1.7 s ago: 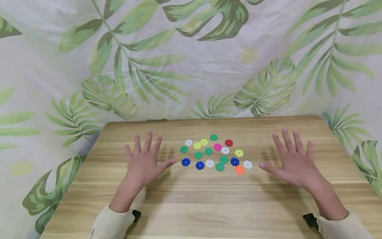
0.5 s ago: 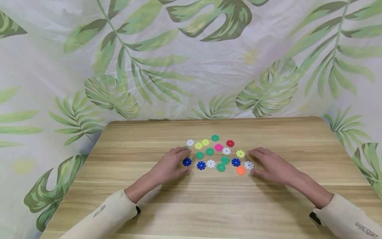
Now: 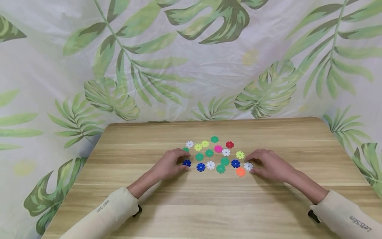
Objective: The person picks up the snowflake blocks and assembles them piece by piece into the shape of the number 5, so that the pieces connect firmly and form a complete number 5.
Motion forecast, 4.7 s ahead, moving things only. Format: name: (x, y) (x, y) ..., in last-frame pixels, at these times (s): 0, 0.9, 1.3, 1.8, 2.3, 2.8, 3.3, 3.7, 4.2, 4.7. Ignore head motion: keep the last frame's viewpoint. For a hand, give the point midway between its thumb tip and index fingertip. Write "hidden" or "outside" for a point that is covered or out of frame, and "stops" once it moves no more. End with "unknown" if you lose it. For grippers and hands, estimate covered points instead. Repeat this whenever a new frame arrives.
blue snowflake block: (187, 163) (186, 163) (192, 155) (203, 148) (209, 142) (214, 140) (217, 138) (217, 140) stops
white snowflake block: (248, 167) (250, 166) (248, 159) (242, 150) (236, 143) (232, 140) (228, 139) stops
left hand: (183, 161) (183, 162) (188, 155) (197, 148) (203, 139) (207, 138) (209, 136) (209, 138) stops
right hand: (239, 165) (239, 165) (239, 158) (234, 150) (227, 142) (223, 139) (220, 137) (219, 140) stops

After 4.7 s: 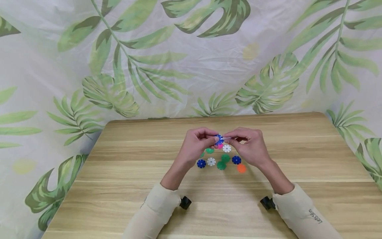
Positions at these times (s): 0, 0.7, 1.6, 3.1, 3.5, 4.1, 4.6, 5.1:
blue snowflake block: (219, 139) (220, 138) (221, 139) (233, 142) stops
white snowflake block: (227, 138) (227, 136) (230, 139) (242, 142) stops
green snowflake block: (202, 155) (202, 155) (202, 155) (202, 155) (202, 155) (201, 154) (202, 153) (205, 145)
left hand: (211, 137) (211, 136) (210, 135) (194, 150) (194, 153) (196, 153) (196, 153) (201, 145)
right hand: (217, 138) (217, 137) (216, 140) (226, 145) stops

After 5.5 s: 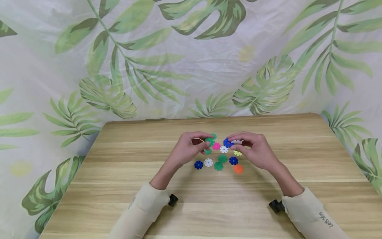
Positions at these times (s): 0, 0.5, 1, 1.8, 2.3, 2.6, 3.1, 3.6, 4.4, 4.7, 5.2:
blue snowflake block: (227, 143) (225, 144) (223, 145) (223, 146) (227, 145) (231, 144) (235, 143) (247, 135) (249, 135) (245, 137) (243, 138)
white snowflake block: (236, 142) (235, 143) (233, 145) (232, 145) (235, 144) (238, 143) (242, 143) (254, 136) (256, 136) (253, 140) (251, 141)
green snowflake block: (209, 142) (215, 143) (216, 144) (217, 144) (220, 144) (222, 144) (226, 145) (236, 136) (239, 135) (235, 137) (233, 139)
left hand: (205, 141) (209, 142) (210, 144) (211, 145) (211, 144) (213, 144) (217, 145) (203, 135) (192, 136) (191, 141) (191, 144)
right hand: (221, 144) (220, 145) (219, 147) (218, 147) (219, 147) (219, 146) (220, 145) (232, 137) (235, 136) (230, 139) (229, 140)

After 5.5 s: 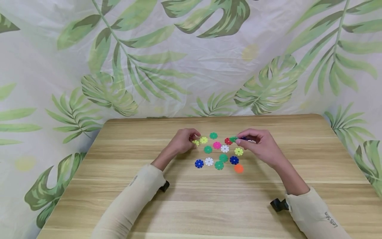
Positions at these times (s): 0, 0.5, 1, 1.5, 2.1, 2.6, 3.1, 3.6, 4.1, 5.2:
white snowflake block: (251, 141) (248, 142) (243, 141) (239, 141) hidden hidden hidden (244, 142) (247, 143) hidden
green snowflake block: (233, 139) (230, 140) (225, 140) (222, 139) (222, 142) (222, 142) (222, 144) (228, 141) (232, 142) (239, 139)
yellow snowflake block: (196, 142) (202, 137) (209, 138) (213, 138) (215, 142) (215, 142) (217, 145) (221, 142) (223, 143) (229, 139)
left hand: (191, 142) (197, 137) (203, 136) (206, 135) (208, 139) (208, 139) (209, 141) (211, 139) (212, 142) (208, 141)
right hand: (229, 140) (226, 141) (221, 140) (218, 139) (217, 142) (217, 143) (216, 145) (219, 143) (219, 143) (224, 141)

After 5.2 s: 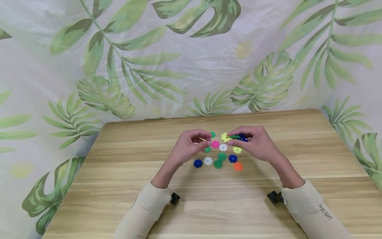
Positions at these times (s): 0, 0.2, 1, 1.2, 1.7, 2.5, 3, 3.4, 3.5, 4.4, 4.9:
blue snowflake block: (244, 137) (245, 137) (244, 138) (243, 138) (243, 139) (243, 139) (242, 139) (242, 139) (242, 140) (239, 142) (231, 148)
green snowflake block: (235, 137) (236, 137) (236, 138) (235, 139) (234, 140) (234, 138) (234, 138) (233, 139) (233, 140) (231, 140) (227, 141)
green snowflake block: (207, 150) (207, 150) (207, 150) (207, 150) (206, 149) (212, 138) (215, 138) (216, 139) (217, 139) (215, 139) (214, 136)
left hand: (205, 140) (202, 141) (201, 147) (201, 148) (200, 147) (206, 137) (207, 137) (207, 139) (207, 139) (207, 139) (205, 135)

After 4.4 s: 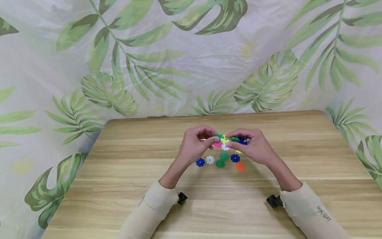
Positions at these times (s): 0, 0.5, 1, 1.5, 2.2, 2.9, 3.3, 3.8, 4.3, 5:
blue snowflake block: (243, 141) (235, 147) (227, 154) (227, 156) (230, 154) (232, 154) (232, 154) (233, 155) (231, 155) (230, 157)
green snowflake block: (234, 139) (230, 139) (225, 149) (226, 152) (230, 149) stops
green snowflake block: (219, 137) (217, 134) (222, 137) (224, 140) (227, 136) stops
yellow snowflake block: hidden hidden hidden hidden hidden (206, 138) (205, 137) (210, 133) (214, 133) (218, 135)
left hand: (211, 137) (209, 134) (211, 135) (212, 135) (202, 135) (199, 138) (199, 137) (204, 133) (208, 133) (210, 136)
right hand: (219, 141) (218, 140) (218, 138) (219, 139) (223, 136) stops

